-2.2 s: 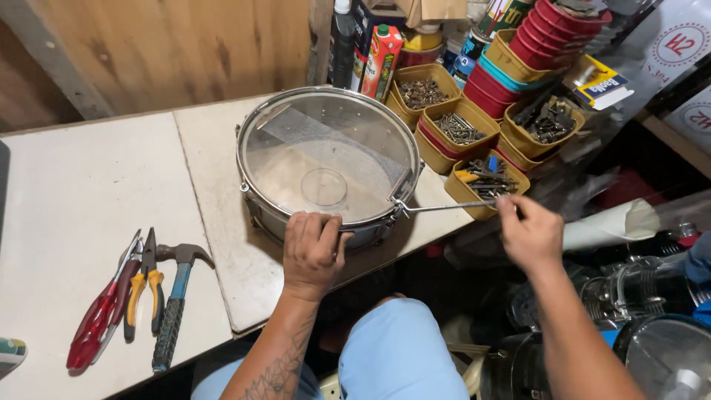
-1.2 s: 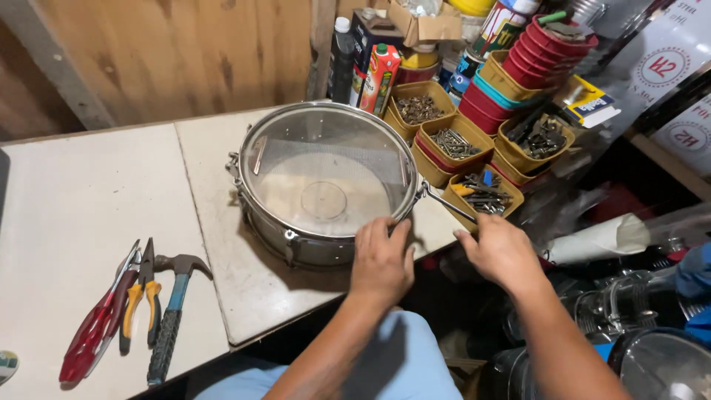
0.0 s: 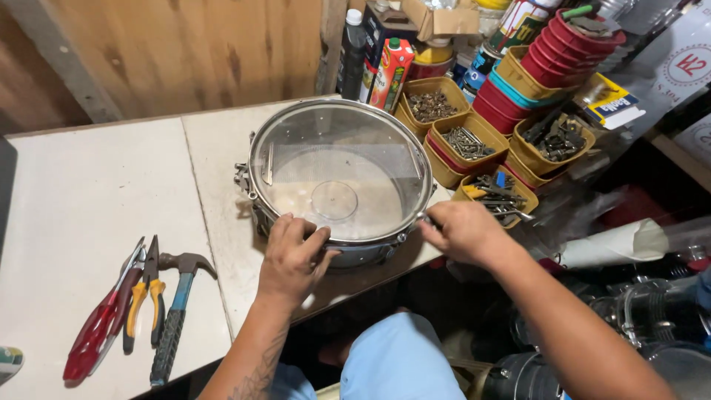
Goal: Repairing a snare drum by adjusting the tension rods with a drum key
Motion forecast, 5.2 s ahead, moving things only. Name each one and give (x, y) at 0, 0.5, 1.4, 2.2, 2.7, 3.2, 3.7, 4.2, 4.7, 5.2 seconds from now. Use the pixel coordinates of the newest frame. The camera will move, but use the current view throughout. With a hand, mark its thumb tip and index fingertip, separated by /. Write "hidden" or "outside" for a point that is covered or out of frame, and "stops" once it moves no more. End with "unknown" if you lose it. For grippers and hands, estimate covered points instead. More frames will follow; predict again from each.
snare drum with clear head: (339, 178) (343, 180) (341, 178) (324, 179) (329, 177) (329, 176) (321, 192) (318, 196) (319, 191) (322, 191)
long-handled metal drum key: (433, 222) (424, 225) (461, 215) (374, 195) (436, 161) (467, 187) (460, 194) (427, 164) (428, 214) (433, 211)
left hand: (340, 249)/(326, 232) (346, 248)/(332, 231) (333, 235)/(309, 231) (372, 251)/(345, 250) (372, 243)/(343, 250) (372, 241)/(344, 251) (389, 249)/(372, 252) (394, 264)/(387, 241) (396, 265)/(396, 234) (368, 260)/(367, 242)
right hand: (422, 225)/(432, 222) (412, 232)/(417, 226) (483, 221)/(483, 208) (361, 209)/(363, 195) (426, 106)/(431, 106) (506, 179)/(509, 179) (480, 206)/(499, 218) (413, 163)/(429, 172) (412, 220)/(415, 206) (414, 218)/(412, 204)

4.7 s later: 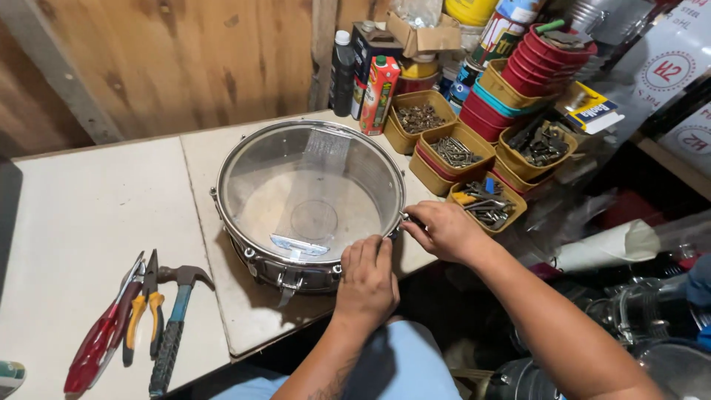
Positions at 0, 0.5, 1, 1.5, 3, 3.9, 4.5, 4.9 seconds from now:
long-handled metal drum key: (418, 220) (422, 217) (405, 220) (412, 209) (341, 151) (454, 192) (419, 166) (417, 202)
left hand: (388, 270)/(387, 240) (359, 265)/(357, 247) (263, 252)/(260, 233) (266, 255)/(242, 241) (349, 277)/(312, 289) (352, 276)/(316, 288) (363, 267)/(333, 281) (363, 250)/(337, 265)
right hand: (403, 226)/(406, 213) (405, 224)/(402, 211) (400, 226)/(394, 214) (422, 212)/(411, 195) (332, 161)/(323, 159) (487, 181)/(502, 203) (408, 166)/(422, 173) (403, 207)/(411, 199)

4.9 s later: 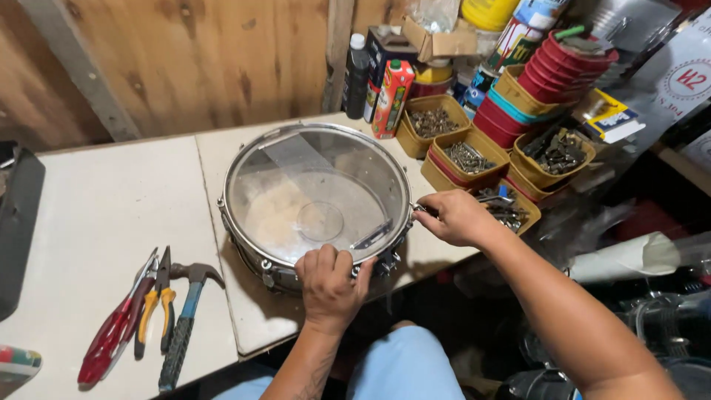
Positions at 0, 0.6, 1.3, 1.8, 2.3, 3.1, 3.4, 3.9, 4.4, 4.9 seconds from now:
snare drum with clear head: (317, 203) (320, 206) (323, 205) (313, 199) (312, 202) (314, 198) (316, 202) (313, 207) (298, 200) (301, 201)
long-handled metal drum key: (429, 209) (436, 192) (440, 202) (438, 207) (337, 190) (441, 173) (456, 196) (417, 172) (413, 206) (408, 208)
left hand: (373, 256)/(346, 270) (374, 277)/(348, 271) (305, 268)/(278, 263) (336, 263)/(306, 271) (342, 268)/(310, 277) (341, 263)/(312, 276) (345, 265)/(317, 275) (355, 264)/(328, 279) (359, 249)/(336, 266) (361, 251)/(337, 266)
right hand: (415, 214)/(422, 206) (413, 224)/(409, 212) (454, 208)/(453, 192) (469, 256)/(451, 238) (336, 204)/(325, 190) (474, 138)/(467, 144) (499, 197)/(497, 190) (403, 174)/(423, 181) (403, 211)/(407, 206) (397, 215)/(398, 208)

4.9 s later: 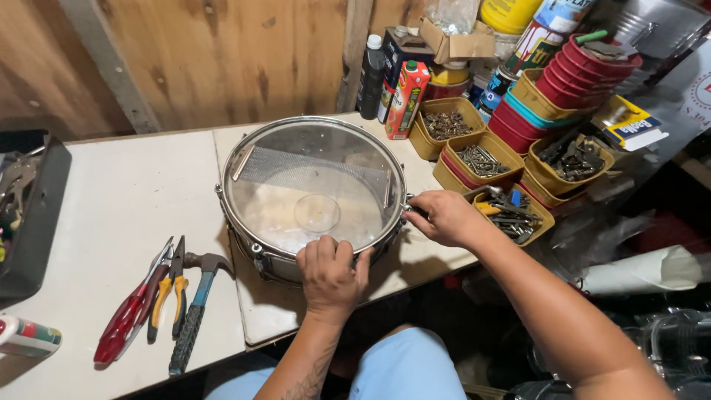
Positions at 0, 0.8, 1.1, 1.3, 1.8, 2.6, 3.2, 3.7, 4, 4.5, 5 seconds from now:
snare drum with clear head: (313, 197) (322, 196) (347, 197) (347, 196) (345, 192) (345, 189) (347, 195) (328, 196) stops
long-handled metal drum key: (419, 209) (430, 205) (454, 191) (458, 193) (436, 203) (453, 169) (469, 199) (451, 161) (436, 217) (430, 217) (440, 218)
left hand: (371, 249)/(347, 262) (306, 256)/(277, 248) (364, 262)/(325, 262) (370, 260)/(329, 262) (368, 258)/(330, 260) (368, 255)/(330, 259) (372, 257)/(335, 265) (373, 255)/(340, 264) (377, 249)/(344, 262) (377, 250)/(345, 263) (370, 260)/(343, 261)
right hand: (408, 215)/(409, 208) (425, 224)/(424, 202) (458, 198)/(457, 184) (474, 211)/(467, 192) (422, 249)/(414, 232) (452, 132)/(450, 122) (486, 201)/(505, 219) (436, 163)/(453, 176) (425, 222)/(429, 217) (416, 225)/(420, 220) (443, 233)/(442, 211)

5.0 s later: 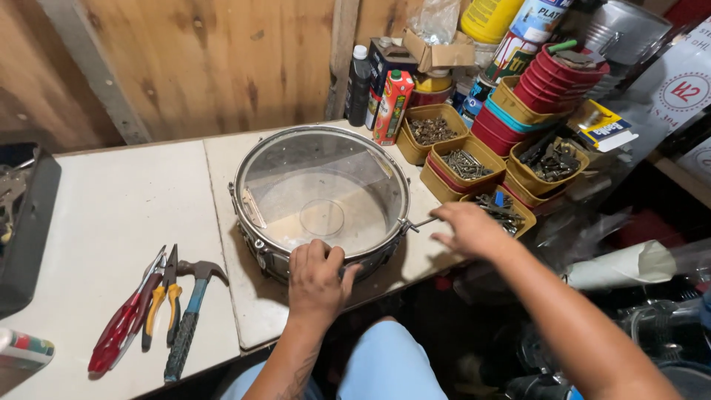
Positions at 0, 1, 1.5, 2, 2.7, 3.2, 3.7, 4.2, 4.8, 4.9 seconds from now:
snare drum with clear head: (321, 203) (319, 196) (321, 196) (321, 199) (329, 200) (336, 196) (337, 194) (334, 197) (328, 210) (327, 210)
long-handled metal drum key: (429, 221) (336, 232) (420, 198) (442, 244) (425, 212) (426, 221) (420, 233) (420, 239) (425, 233) (426, 234)
left hand: (363, 263)/(336, 265) (343, 272)/(338, 259) (362, 258)/(341, 255) (362, 257)/(342, 257) (390, 257)/(376, 253) (305, 253)/(289, 230) (301, 247)/(285, 215) (297, 249)/(278, 232) (335, 273)/(308, 270) (334, 271)/(307, 268)
right hand: (432, 235)/(430, 214) (333, 257)/(339, 239) (419, 158)/(422, 158) (470, 262)/(490, 277) (413, 218)/(431, 223) (415, 227)/(423, 229) (387, 245)/(400, 248) (391, 246)/(406, 247) (414, 245)/(420, 229) (424, 250)/(420, 227)

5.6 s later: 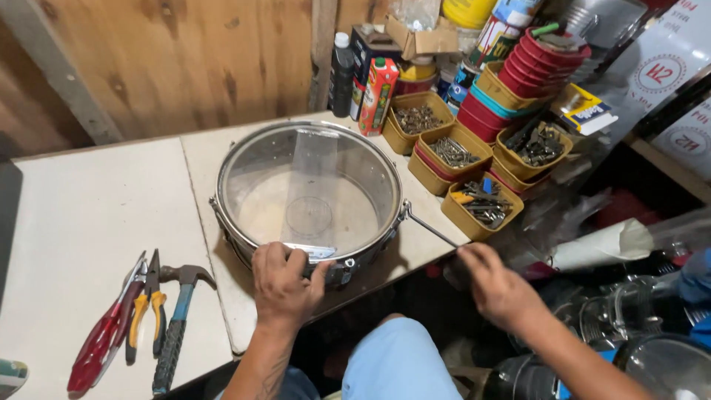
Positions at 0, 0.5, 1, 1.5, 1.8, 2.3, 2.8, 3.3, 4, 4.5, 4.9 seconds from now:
snare drum with clear head: (309, 200) (306, 198) (305, 194) (305, 192) (309, 198) (307, 191) stops
long-handled metal drum key: (435, 232) (395, 210) (413, 173) (443, 213) (439, 208) (410, 167) (400, 217) (397, 200) (412, 212) (428, 217) (377, 233)
left hand: (329, 258)/(299, 268) (328, 256)/(300, 265) (330, 252)/(300, 262) (338, 250)/(311, 267) (353, 252)/(328, 272) (366, 246)/(353, 238) (358, 254)/(357, 235) (348, 258)/(339, 243) (322, 257)/(304, 241) (348, 256)/(326, 247) (348, 257)/(329, 245)
right hand: (477, 283)/(462, 250) (341, 251)/(335, 249) (406, 129)/(409, 128) (485, 226)/(490, 234) (450, 223)/(470, 228) (402, 168)/(416, 173) (390, 223)/(391, 215) (386, 224)/(382, 210) (386, 224)/(389, 211) (463, 249)/(448, 236) (374, 266)/(364, 261)

